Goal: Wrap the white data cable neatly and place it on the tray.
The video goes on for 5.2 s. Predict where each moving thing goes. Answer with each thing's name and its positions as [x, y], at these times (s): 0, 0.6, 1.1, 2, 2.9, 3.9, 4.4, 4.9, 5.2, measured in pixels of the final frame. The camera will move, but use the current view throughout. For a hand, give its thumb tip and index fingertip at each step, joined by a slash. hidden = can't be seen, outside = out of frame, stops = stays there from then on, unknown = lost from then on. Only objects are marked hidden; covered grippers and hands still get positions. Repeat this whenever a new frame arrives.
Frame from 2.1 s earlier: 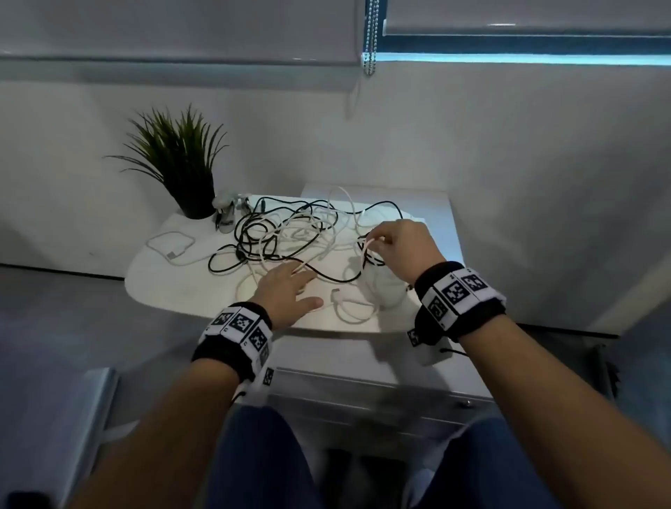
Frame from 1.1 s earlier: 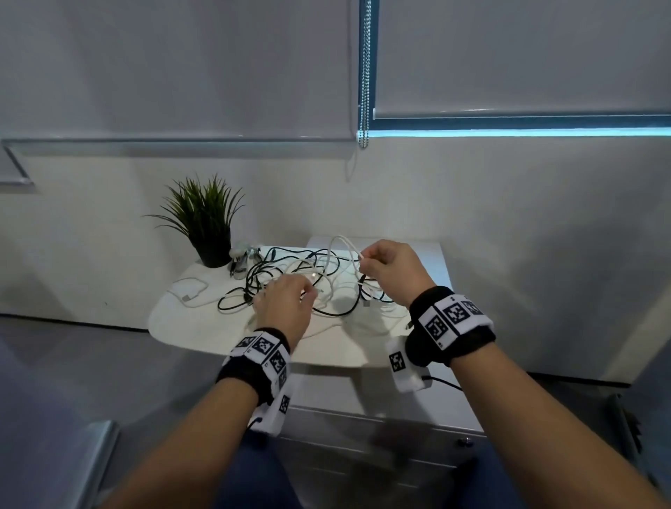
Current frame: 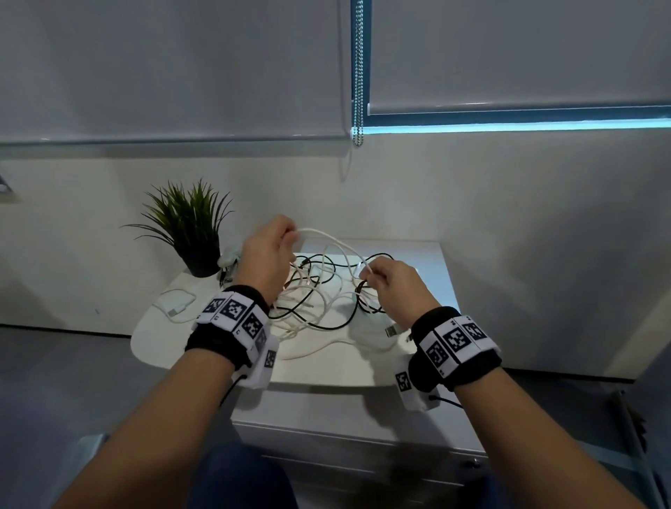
white data cable: [327, 237] [365, 258] [337, 258] [340, 267] [326, 195] [349, 191] [321, 225] [341, 223] [366, 221]
left hand: [291, 230]/[296, 234] [346, 289]/[345, 272] [317, 246]/[320, 247] [322, 277]/[330, 273] [282, 260]/[293, 258] [324, 258]/[338, 251] [302, 224]/[313, 226] [304, 269]/[305, 274] [317, 296]/[314, 298]
right hand: [371, 273]/[361, 279] [391, 216]/[377, 223] [355, 245]/[348, 254] [351, 216]/[337, 222] [387, 187]/[374, 204] [383, 125]/[357, 129] [327, 222]/[341, 245] [361, 195]/[356, 228] [381, 183]/[364, 190]

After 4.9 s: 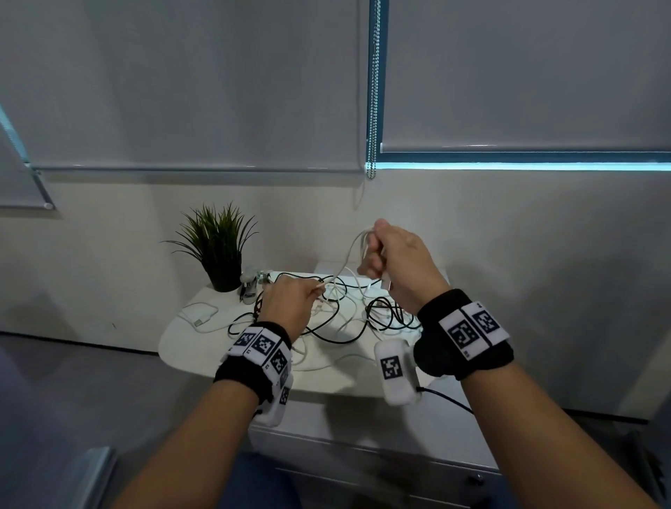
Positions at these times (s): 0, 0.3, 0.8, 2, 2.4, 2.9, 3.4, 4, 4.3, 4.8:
white data cable: [356, 244] [378, 243] [360, 253] [356, 257] [363, 284] [356, 299] [350, 288] [344, 291] [346, 289] [345, 302]
left hand: [321, 285]/[321, 289] [331, 309]/[329, 312] [325, 253]/[325, 263] [335, 251]/[337, 240] [332, 279]/[338, 275] [360, 292]/[366, 291] [344, 278]/[346, 281] [319, 281]/[318, 284] [330, 282]/[345, 290] [353, 320]/[346, 308]
right hand: [375, 220]/[370, 247] [392, 211]/[378, 216] [348, 262]/[359, 276] [364, 260]/[370, 287] [375, 250]/[383, 283] [370, 255]/[375, 285] [368, 275]/[361, 285] [363, 281]/[354, 288] [365, 284]/[358, 295] [360, 289]/[354, 297]

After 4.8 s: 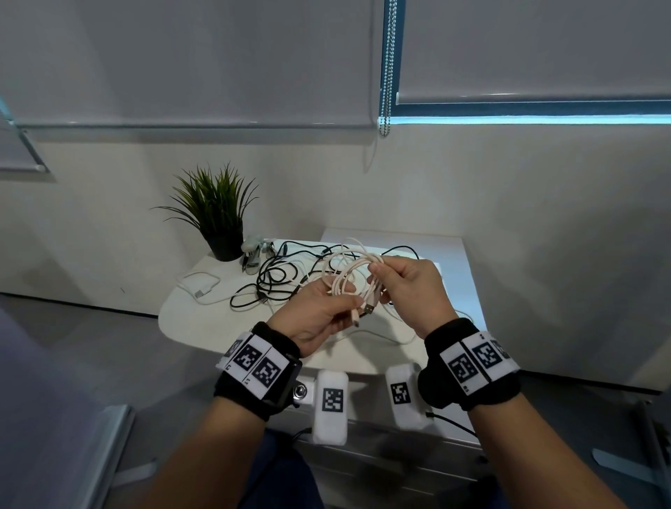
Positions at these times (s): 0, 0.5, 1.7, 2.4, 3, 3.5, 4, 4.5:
white data cable: [354, 277] [374, 266] [363, 260] [362, 265] [357, 266] stops
left hand: [363, 298]/[356, 284] [364, 325]/[354, 320] [358, 286]/[352, 281] [355, 282]/[363, 273] [358, 272]/[360, 262] [353, 276]/[349, 248] [345, 265]/[346, 257] [346, 261]/[347, 255]
right hand: [371, 262]/[365, 272] [396, 249]/[389, 263] [383, 250]/[373, 261] [379, 250]/[369, 256] [374, 255]/[366, 260] [371, 261]/[360, 261] [370, 260]/[378, 255] [361, 266]/[367, 269]

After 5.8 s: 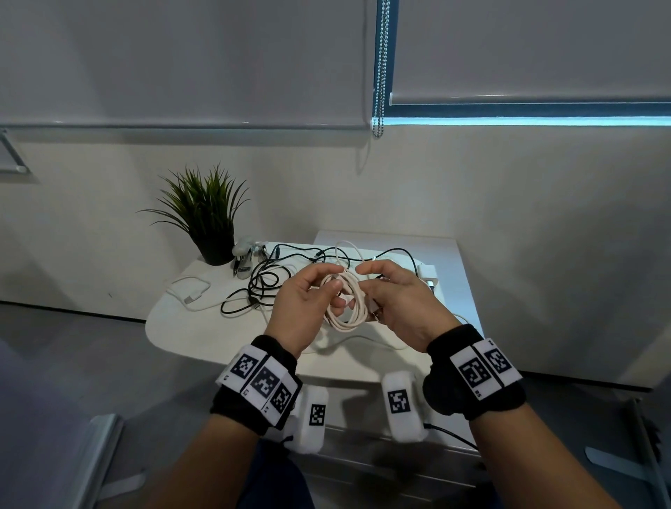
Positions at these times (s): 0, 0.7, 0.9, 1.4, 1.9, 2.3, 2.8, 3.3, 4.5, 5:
white data cable: [346, 299] [342, 308] [342, 308] [346, 303] [345, 296] [347, 295] [346, 298] [343, 298] [257, 305] [206, 332]
left hand: [339, 282]/[344, 271] [334, 285]/[337, 283] [334, 286]/[337, 286] [336, 278]/[337, 277] [330, 276]/[330, 273] [340, 282]/[341, 270] [338, 282]/[336, 276] [331, 282]/[331, 281] [242, 293]/[237, 294] [193, 323]/[184, 328]
right hand: [363, 289]/[355, 271] [358, 302]/[353, 292] [355, 304]/[354, 289] [342, 301]/[345, 295] [351, 287]/[338, 267] [352, 281]/[336, 274] [347, 291]/[333, 278] [349, 291]/[331, 275] [269, 293]/[261, 286] [270, 324]/[262, 319]

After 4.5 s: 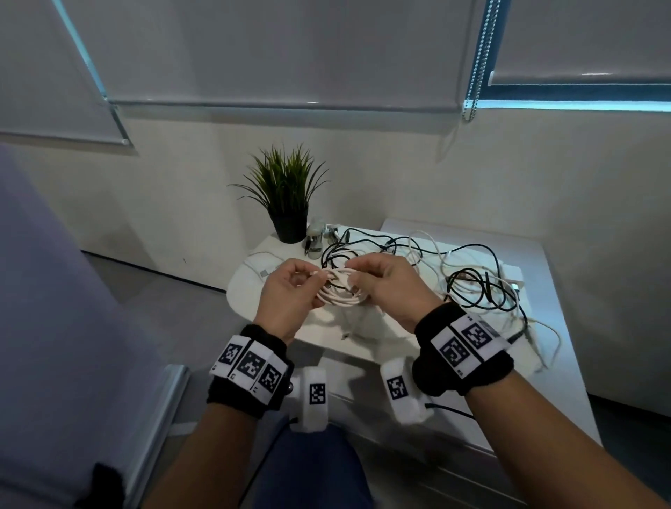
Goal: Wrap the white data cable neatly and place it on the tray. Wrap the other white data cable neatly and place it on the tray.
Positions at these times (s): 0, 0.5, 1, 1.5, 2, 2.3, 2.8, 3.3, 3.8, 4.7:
white data cable: [340, 287] [277, 305] [282, 303] stops
white data cable: [262, 268] [262, 268] [262, 268] [260, 256] [303, 276] [328, 241] [362, 158] [394, 132] [388, 243] [424, 261]
left hand: [324, 273]/[319, 274] [269, 296]/[261, 299] [274, 281]/[278, 280] [288, 270]/[288, 272] [299, 283]/[297, 277] [296, 248]/[298, 251] [326, 160]/[328, 155] [358, 156]/[357, 155] [354, 220]/[360, 218] [416, 301]/[414, 287]
right hand: [350, 276]/[344, 268] [345, 307]/[335, 301] [362, 319]/[349, 321] [374, 317]/[374, 330] [376, 311]/[376, 321] [374, 285]/[373, 290] [381, 248]/[377, 247] [403, 276]/[385, 252] [451, 233]/[446, 246] [472, 242]/[471, 233]

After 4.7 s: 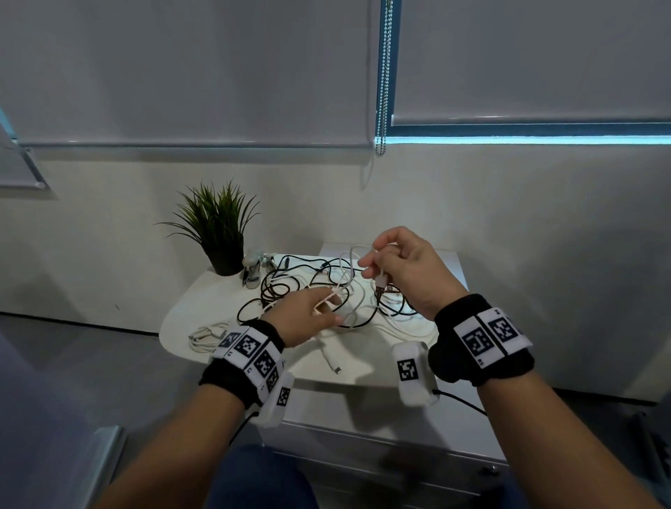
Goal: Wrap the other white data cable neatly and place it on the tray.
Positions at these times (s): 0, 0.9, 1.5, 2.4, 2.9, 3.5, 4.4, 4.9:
white data cable: [347, 278] [357, 278] [352, 238] [369, 278] [368, 249] [377, 278] [403, 238] [395, 241]
left hand: [342, 316]/[341, 303] [342, 299]/[340, 310] [326, 243]/[328, 251] [362, 282]/[364, 289] [346, 273]/[353, 278] [371, 297]/[374, 308] [350, 293]/[366, 296] [357, 283]/[361, 287]
right hand: [378, 257]/[374, 250] [393, 240]/[386, 239] [381, 243]/[376, 273] [391, 255]/[384, 265] [397, 231]/[393, 259] [383, 254]/[376, 267] [425, 204]/[412, 220] [384, 248]/[383, 258]

